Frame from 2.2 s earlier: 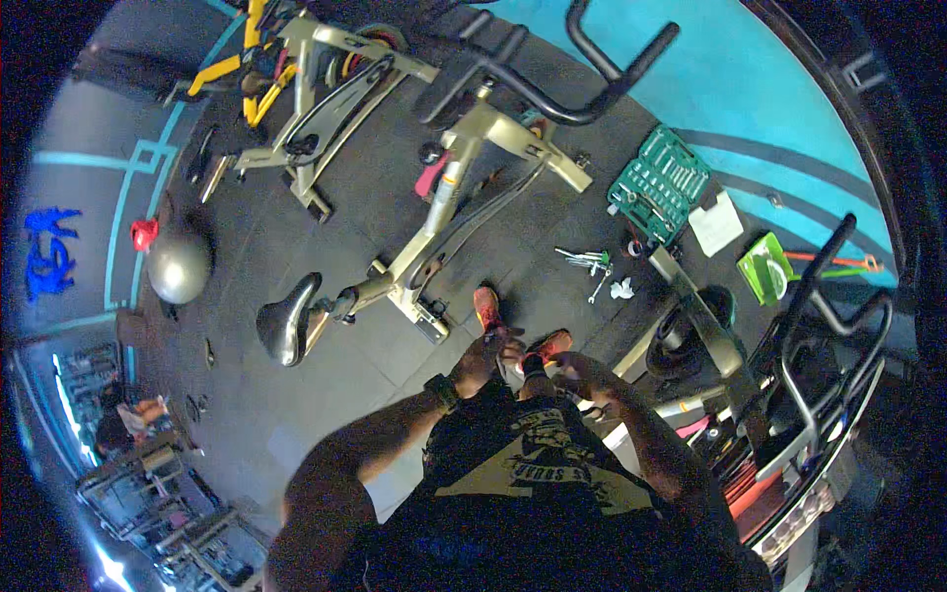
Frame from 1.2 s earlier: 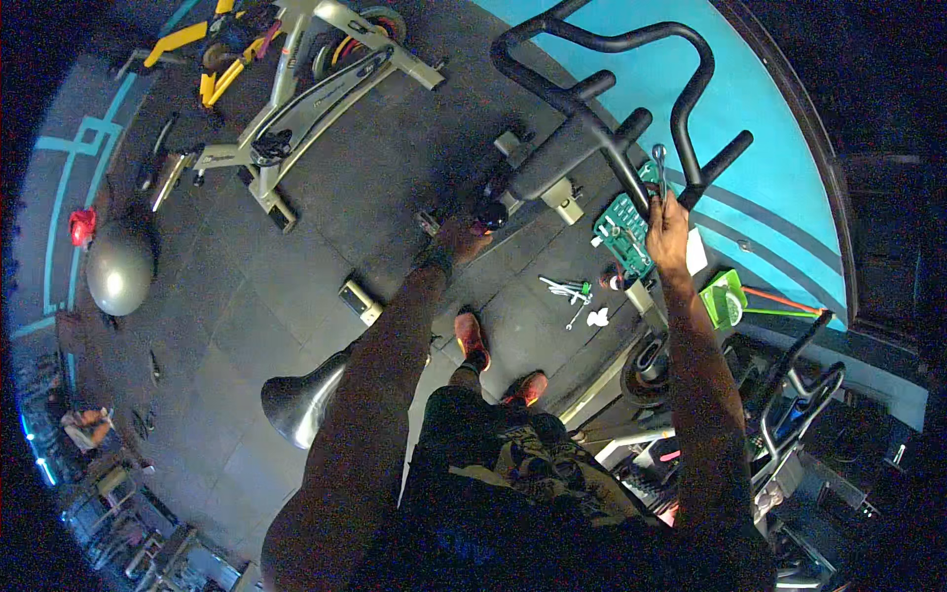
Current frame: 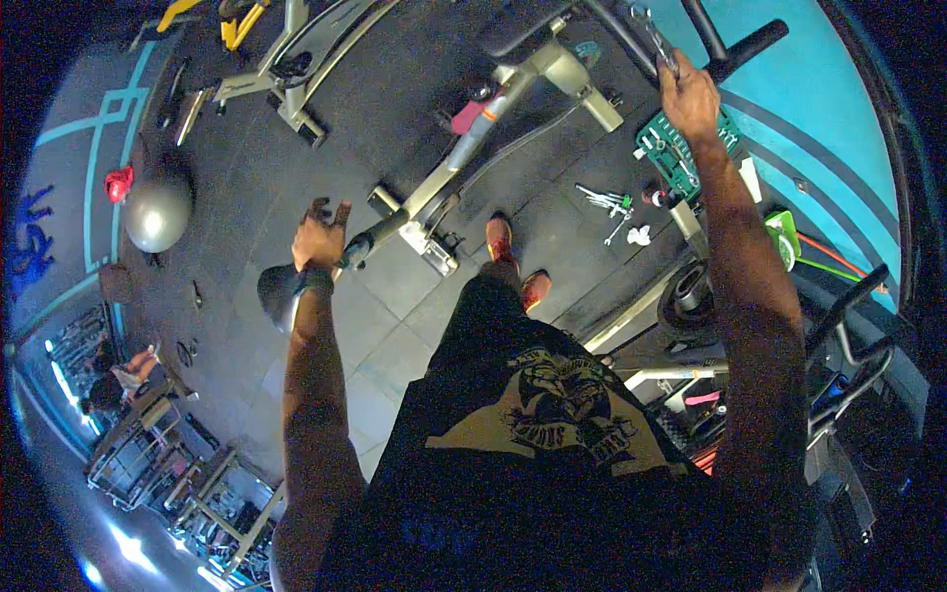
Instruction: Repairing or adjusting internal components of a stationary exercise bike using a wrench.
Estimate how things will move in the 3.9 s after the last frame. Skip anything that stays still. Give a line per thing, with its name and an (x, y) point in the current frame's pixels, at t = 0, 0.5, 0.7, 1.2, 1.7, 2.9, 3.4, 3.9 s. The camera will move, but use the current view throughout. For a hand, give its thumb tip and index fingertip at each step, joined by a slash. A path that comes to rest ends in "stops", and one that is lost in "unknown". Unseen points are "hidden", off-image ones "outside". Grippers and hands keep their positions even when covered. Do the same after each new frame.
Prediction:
left hand: (353, 212)/(333, 205) (336, 206)/(318, 205) (336, 211)/(319, 209) (341, 220)/(328, 218) stops

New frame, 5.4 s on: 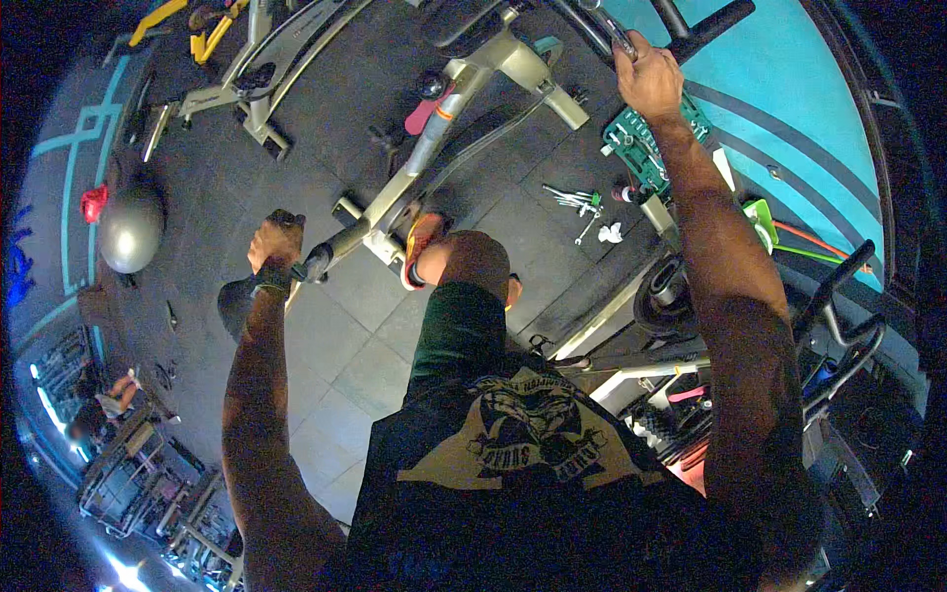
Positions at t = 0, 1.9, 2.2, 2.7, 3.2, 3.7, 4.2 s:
silver combination wrench: (616, 30) (607, 54) (614, 55) (632, 64) (612, 58) (628, 63) (636, 68)
black resistance knob: (431, 84) (437, 84) (440, 84) (458, 84) (435, 83) stops
left hand: (298, 220)/(283, 225) (438, 103)/(444, 109) (448, 100)/(451, 110) (440, 95)/(449, 107) (397, 108)/(420, 133) (392, 107)/(420, 118) (395, 106)/(425, 115)
right hand: (617, 46)/(627, 41) (613, 69)/(623, 64) (618, 67)/(628, 63) (624, 68)/(634, 68) (624, 74)/(627, 64) (627, 70)/(633, 68) (632, 77)/(638, 72)

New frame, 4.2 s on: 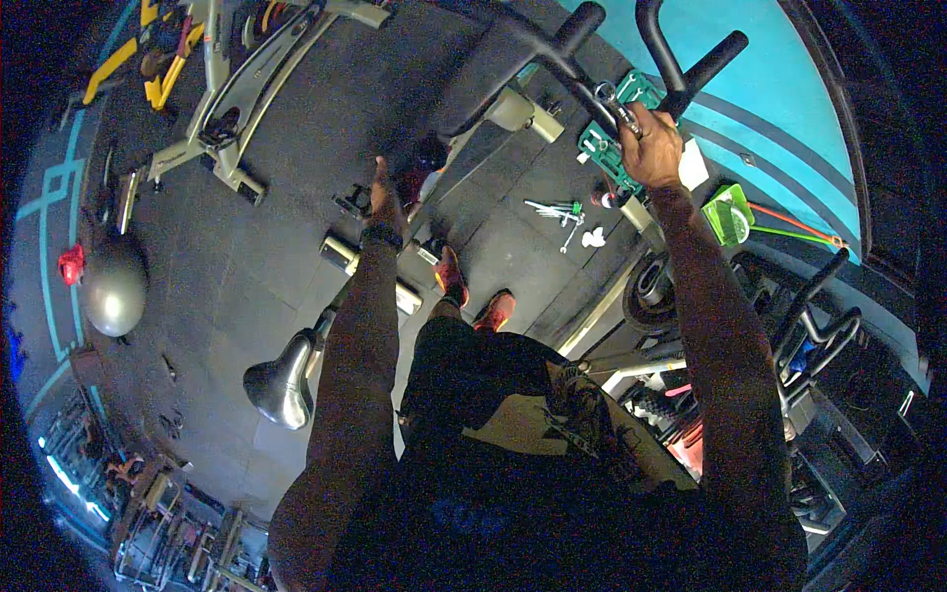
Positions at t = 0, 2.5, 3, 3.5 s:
red brake lever: (410, 184) hidden hidden (397, 151)
left hand: (374, 158)/(404, 161) (388, 161)/(387, 146) (409, 181)/(410, 186) (394, 172)/(376, 158)

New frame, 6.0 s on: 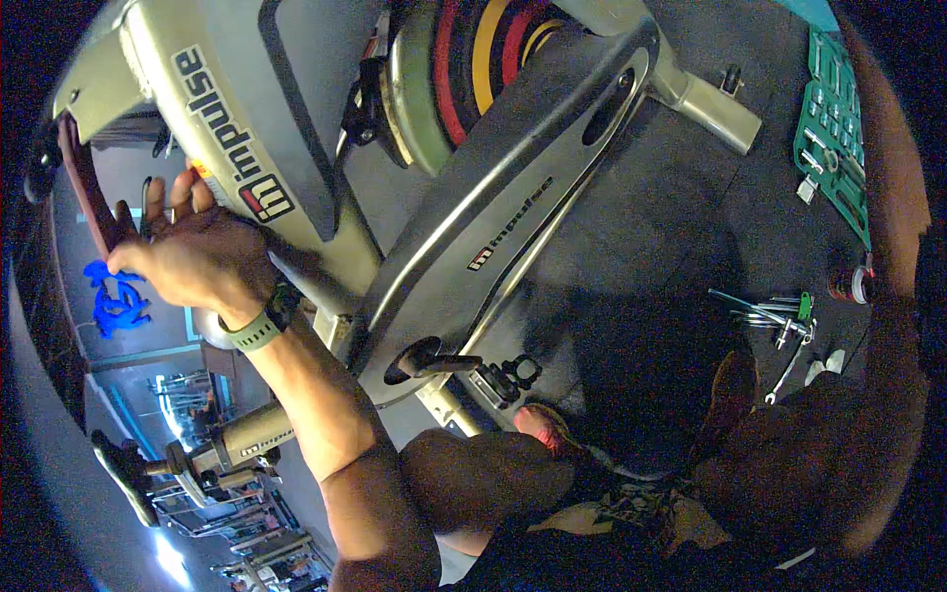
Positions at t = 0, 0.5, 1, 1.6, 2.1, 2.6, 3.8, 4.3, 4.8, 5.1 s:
silver combination wrench: hidden hidden hidden hidden hidden hidden hidden (713, 143) (710, 247) (719, 246)
red brake lever: (89, 189) (86, 199) (109, 177) (118, 157) (114, 154) (108, 165) (95, 200) (88, 205) (88, 206) (90, 195)
left hand: (114, 262)/(153, 192) (111, 270)/(168, 195) (135, 265)/(162, 194) (139, 241)/(144, 199) (128, 238)/(140, 196) (128, 252)/(156, 210) (100, 286)/(167, 227) (94, 302)/(157, 233) (119, 265)/(151, 201) (95, 280)/(123, 210)

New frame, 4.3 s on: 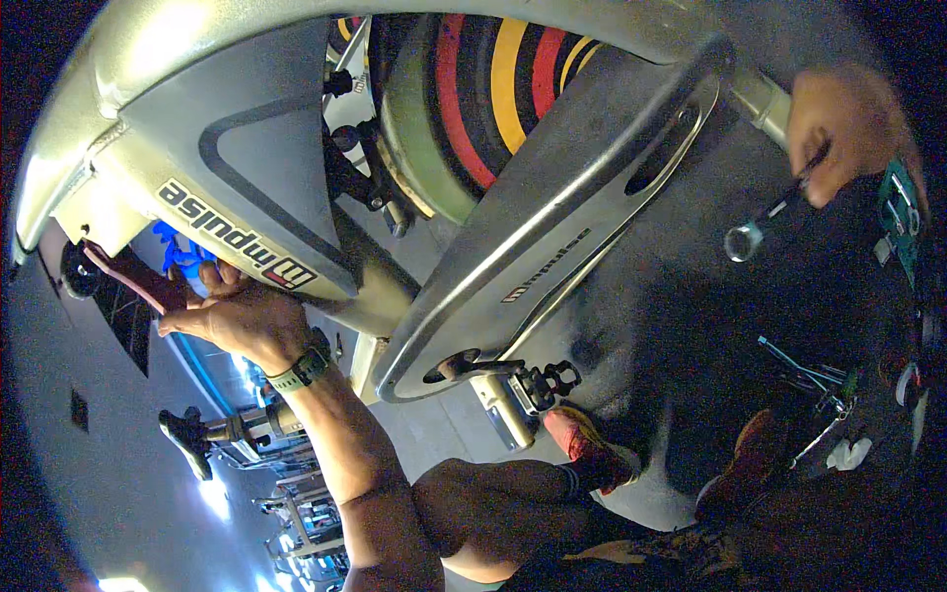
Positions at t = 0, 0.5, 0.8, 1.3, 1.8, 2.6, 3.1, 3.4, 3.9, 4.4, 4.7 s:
silver combination wrench: (781, 203) (770, 286) (777, 293) stops
red brake lever: (133, 278) (133, 277) (132, 278) (129, 286) (129, 280) (140, 258) stops
black resistance knob: (77, 272) (77, 272) (77, 272) (77, 272) (77, 272) (77, 272) (75, 247) (89, 230) (85, 233) (80, 241) (83, 246)
left hand: (156, 337)/(202, 277) (173, 310)/(194, 243) (153, 332)/(168, 262) (164, 328)/(191, 266) (165, 333)/(173, 274) (174, 301)/(173, 266) (63, 213)/(83, 188) (89, 194)/(109, 193) (91, 204)/(107, 195) (85, 197)/(99, 191) (90, 209)/(103, 193)
right hand: (808, 189)/(798, 177) (790, 285)/(788, 273) (693, 314)/(696, 289) (385, 139)/(400, 107) (356, 111)/(353, 113) (458, 84)/(473, 87) (472, 103)/(469, 101) (470, 113)/(469, 109) (454, 112)/(451, 108) (456, 92)/(456, 91) (452, 102)/(451, 99)

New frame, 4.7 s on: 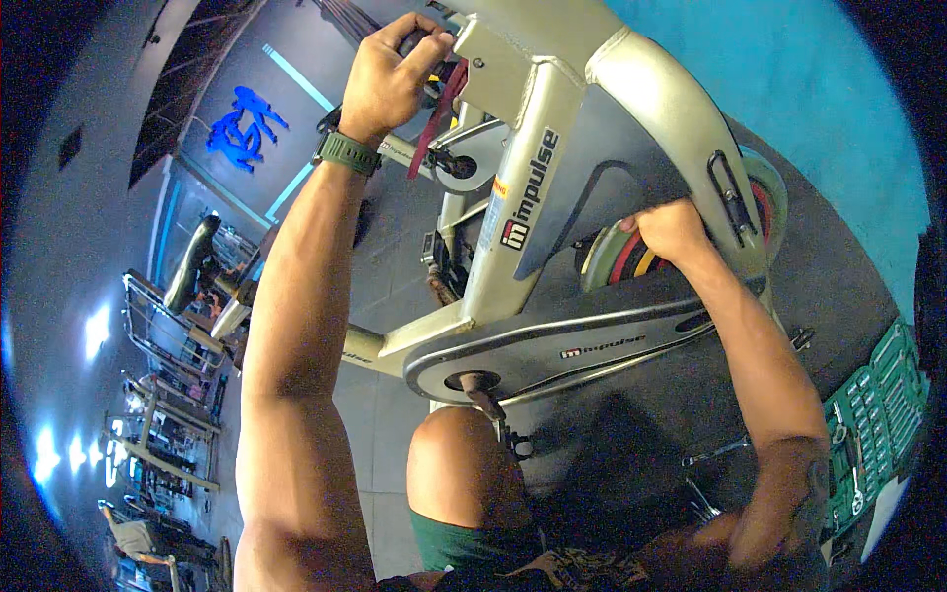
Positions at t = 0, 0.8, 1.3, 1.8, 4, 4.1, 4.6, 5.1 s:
red brake lever: (435, 118) (446, 118) (443, 110) (454, 112) (397, 89) (415, 90) (397, 74) (403, 92)
left hand: (444, 42)/(444, 44) (420, 180)/(448, 153) (424, 161)/(446, 148) (428, 171)/(450, 164) (352, 126)/(366, 117) (362, 134)/(382, 120) (358, 107)/(365, 92) (365, 116)/(390, 107)
right hand: (625, 224)/(622, 222) (646, 209)/(637, 209) (656, 212)/(648, 211) (654, 217)/(650, 213) (633, 193)/(619, 185) (635, 196)/(622, 188) (644, 192)/(625, 177) (643, 192)/(628, 184)

